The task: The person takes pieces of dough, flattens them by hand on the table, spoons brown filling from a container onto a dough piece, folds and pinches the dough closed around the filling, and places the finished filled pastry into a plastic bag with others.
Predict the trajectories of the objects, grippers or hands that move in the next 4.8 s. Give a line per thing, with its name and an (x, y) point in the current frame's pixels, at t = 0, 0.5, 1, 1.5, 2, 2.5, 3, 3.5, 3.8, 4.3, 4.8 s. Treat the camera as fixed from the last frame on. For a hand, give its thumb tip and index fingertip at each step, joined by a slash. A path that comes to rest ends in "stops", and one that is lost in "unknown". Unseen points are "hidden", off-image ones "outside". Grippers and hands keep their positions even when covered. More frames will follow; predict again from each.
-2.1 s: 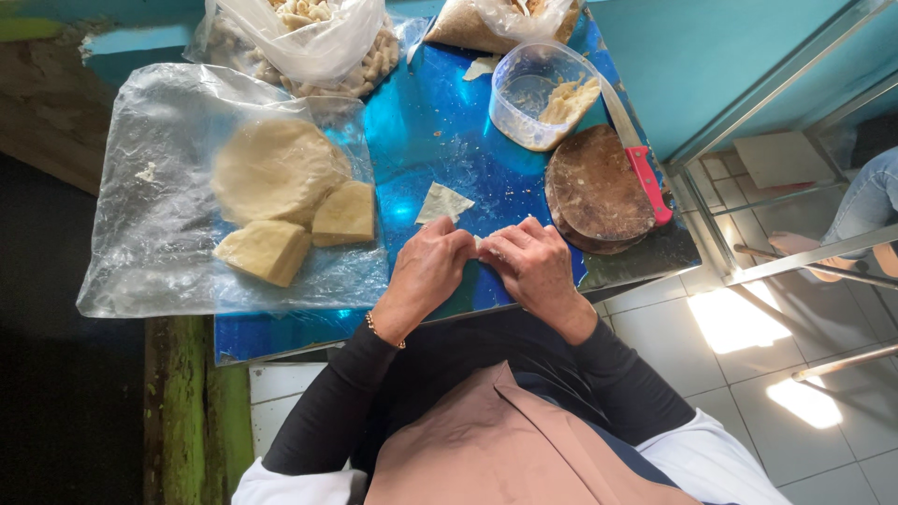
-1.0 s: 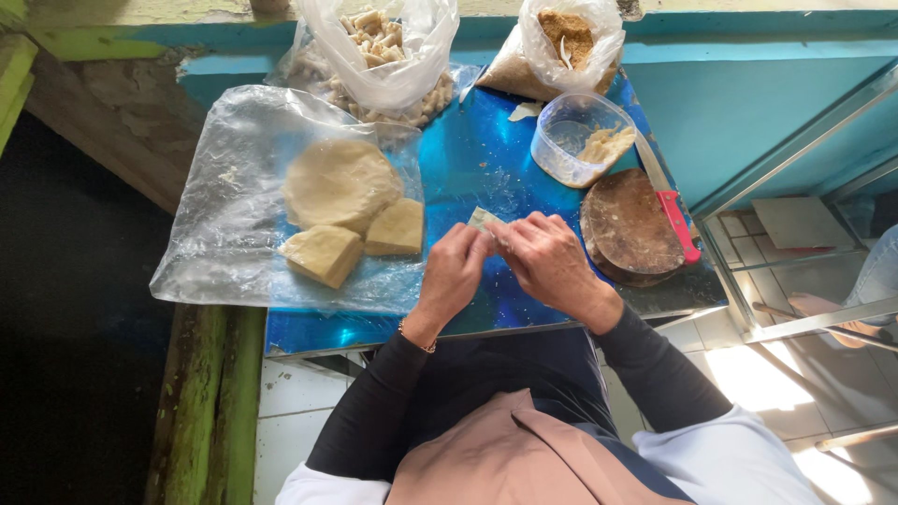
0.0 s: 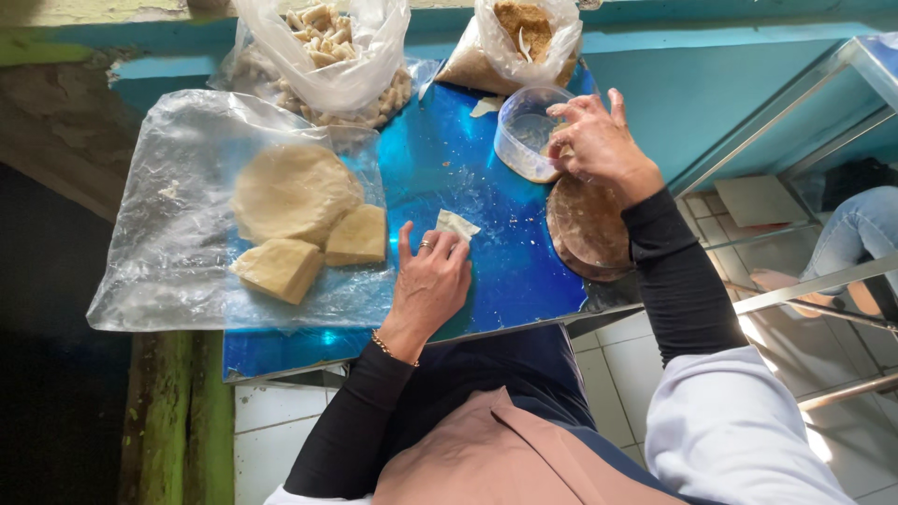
small white plastic spoon: (523, 43) (523, 43) (523, 43) (523, 43) (524, 47) (534, 55) (533, 43) (531, 52) (543, 44) (537, 66) (468, 226)
left hand: (464, 262)/(465, 250) (432, 255)/(431, 252) (441, 259)/(442, 251) (441, 260)/(444, 247) (446, 282)/(448, 263) (451, 297)/(453, 274) (451, 296)/(452, 273) (457, 291)/(457, 273) (456, 294)/(457, 272) (450, 288)/(454, 263) (437, 261)/(446, 236)
right hand: (561, 169)/(557, 161) (555, 161)/(542, 145) (482, 215)/(461, 197) (548, 170)/(551, 158) (525, 50)/(535, 45) (546, 49)/(550, 43) (553, 33)/(553, 39) (540, 37)/(539, 40) (563, 34)/(562, 34) (560, 63)/(559, 67) (488, 216)/(484, 211)

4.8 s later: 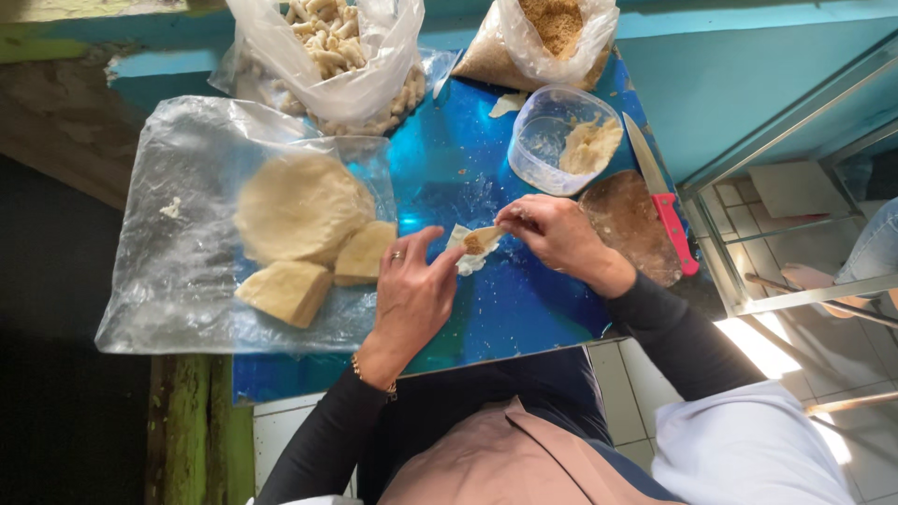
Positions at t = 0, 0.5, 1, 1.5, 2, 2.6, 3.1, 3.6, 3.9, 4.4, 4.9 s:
small white plastic spoon: (484, 237) (475, 232) (481, 221) (587, 19) hidden hidden hidden hidden hidden hidden hidden
left hand: (450, 273)/(460, 247) (445, 266)/(463, 238) (441, 266)/(455, 246) (445, 272)/(442, 259) (446, 259)/(437, 258) (441, 249)/(434, 247) (444, 251)/(428, 246) (447, 252)/(430, 246) (449, 249)/(436, 243) (454, 252)/(451, 234) (460, 251)/(459, 250)
right hand: (505, 223)/(501, 218) (494, 222)/(488, 214) (503, 209)/(500, 203) outside/(612, 2) (502, 227)/(507, 220) (487, 233)/(494, 227) (487, 231)/(493, 221) (484, 233)/(494, 228) (482, 222)/(488, 216) (481, 236)/(475, 224) (473, 255)/(468, 237)

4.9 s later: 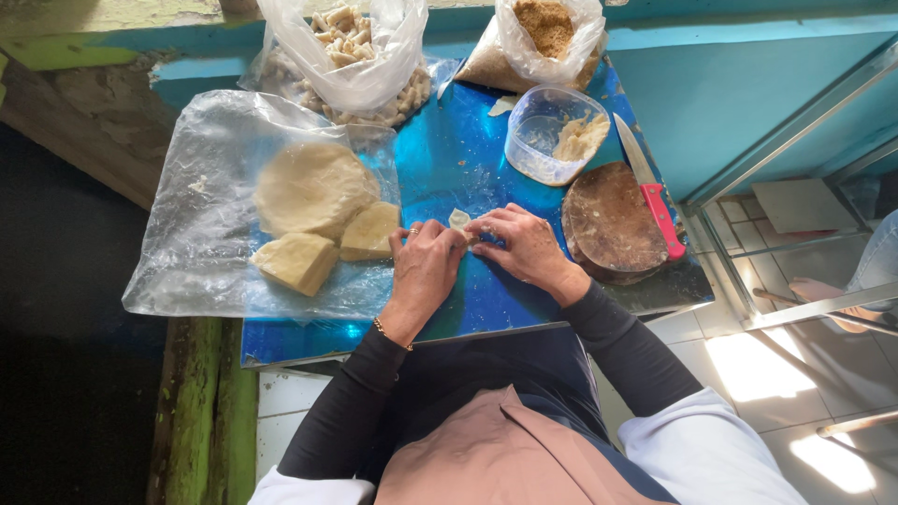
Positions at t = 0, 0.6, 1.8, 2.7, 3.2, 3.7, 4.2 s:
thin dough wrapper: (462, 227) (459, 225) (455, 220) (451, 214) (450, 207) hidden hidden
left hand: (462, 246)/(461, 245) (456, 225)/(455, 222) (450, 221)/(447, 222) (443, 218)/(446, 206) (448, 209)/(447, 205) (466, 213)/(464, 213) (340, 312)/(329, 289)
right hand: (474, 248)/(469, 231) (464, 234)/(469, 223) (465, 229)/(467, 225) (475, 219)/(458, 211) (460, 197)/(459, 185) outside (439, 290)/(433, 270)

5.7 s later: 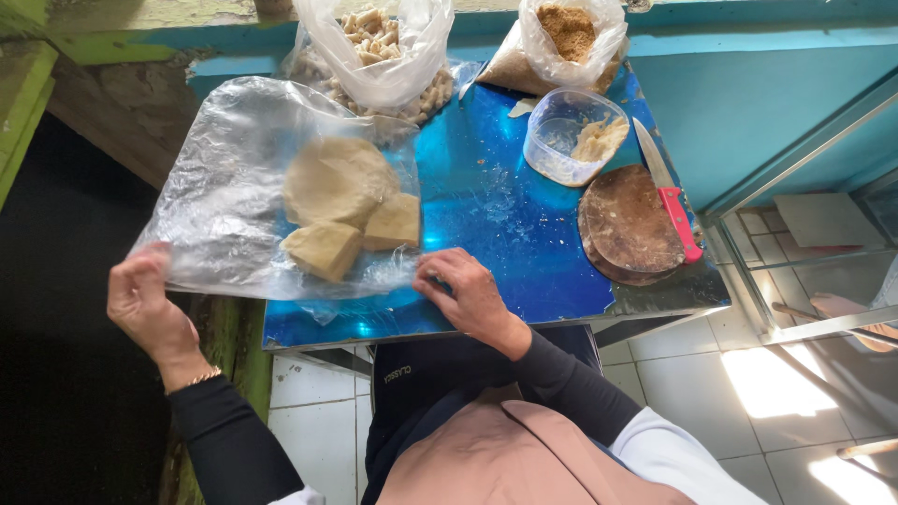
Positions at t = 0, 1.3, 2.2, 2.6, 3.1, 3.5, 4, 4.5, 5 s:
large flat clear plastic bag: (285, 192) (275, 228) (279, 233) (281, 237) (281, 237) (281, 237) (281, 237) (299, 232) (292, 224)
wedge-shaped stack of dough wrappers: (323, 250) (323, 250) (325, 264) (268, 384) (483, 181) (485, 170) stops
left hand: (148, 260)/(164, 266) (368, 333)/(368, 309) (331, 272)/(324, 257) (282, 395)/(255, 346) (481, 192)/(478, 152) (496, 165)/(485, 145) (360, 240)/(349, 226) (210, 275)/(219, 269) (201, 276)/(207, 258)
right hand: (415, 281)/(421, 273) (409, 361)/(410, 353) (457, 342)/(458, 319) (519, 288)/(518, 246) (585, 256)/(598, 212) (571, 264)/(581, 223) (474, 273)/(472, 264) (416, 271)/(432, 255) (425, 279)/(403, 259)

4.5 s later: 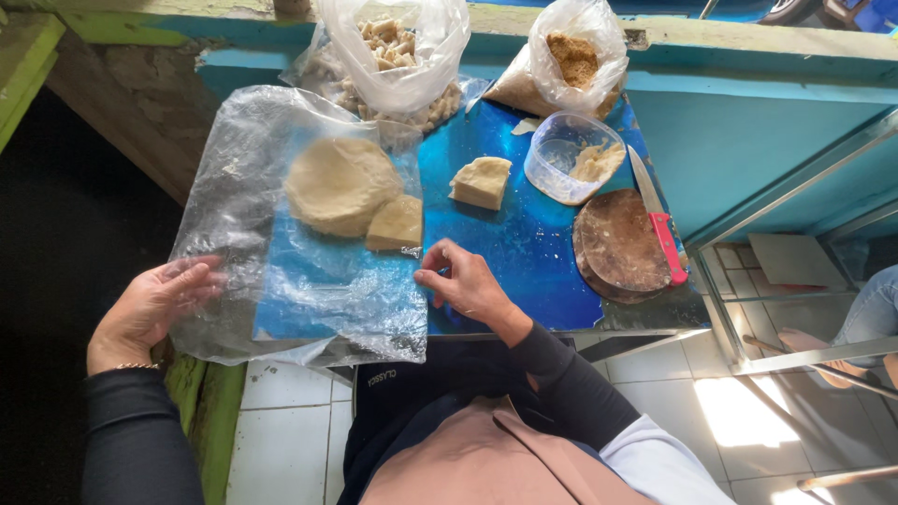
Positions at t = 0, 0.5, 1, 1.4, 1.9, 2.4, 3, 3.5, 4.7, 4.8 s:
large flat clear plastic bag: (299, 229) (292, 220) (297, 188) stops
wedge-shaped stack of dough wrappers: (481, 184) (481, 184) (481, 184) (481, 184) (481, 184) (481, 184) (479, 189) (459, 152) (448, 159) (449, 160)
thin dough wrapper: hidden hidden hidden hidden hidden hidden hidden hidden (496, 142) (520, 169)
left hand: (200, 264)/(209, 260) (192, 265)/(200, 247) (183, 192)/(190, 186) (205, 254)/(205, 240) (184, 221)/(177, 210) (407, 220)/(406, 195) (496, 193)/(486, 186) (473, 138)/(429, 101) (436, 169)/(446, 160) (440, 165)/(451, 158)
right hand: (412, 277)/(427, 263) (419, 285)/(399, 264) (426, 274)/(416, 237) (424, 272)/(407, 246) (416, 294)/(413, 291) (466, 244)/(452, 227) (501, 194)/(505, 155) (489, 168)/(489, 147) (509, 127)/(502, 122) (526, 163)/(518, 155)

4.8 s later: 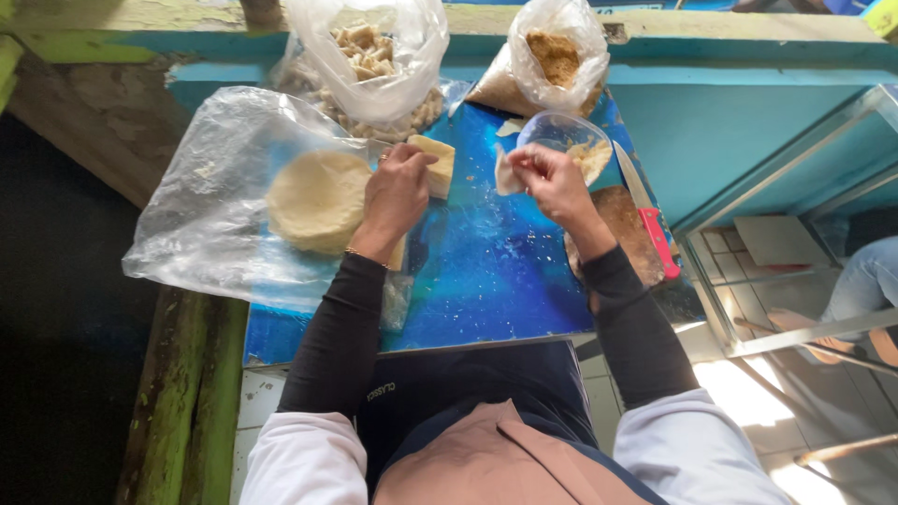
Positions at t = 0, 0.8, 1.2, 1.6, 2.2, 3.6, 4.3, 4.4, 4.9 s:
small white plastic spoon: hidden hidden hidden hidden hidden hidden hidden (566, 105) (543, 78)
thin dough wrapper: (505, 170) (495, 273) (499, 277) (498, 277) (496, 279) (500, 288) stops
left hand: (423, 171)/(434, 162) (474, 309)/(479, 294) (485, 312)/(487, 304) (474, 301)/(476, 295) (472, 300)/(475, 291) (474, 328)/(480, 308) (475, 341)/(484, 324) stops
right hand: (511, 164)/(502, 156) (574, 232)/(566, 206) (588, 192)/(584, 185) (531, 266)/(502, 254) (519, 262)/(489, 250) (582, 142)/(567, 139) (590, 134)/(590, 126) (573, 100)/(573, 97) (562, 81)/(567, 83)

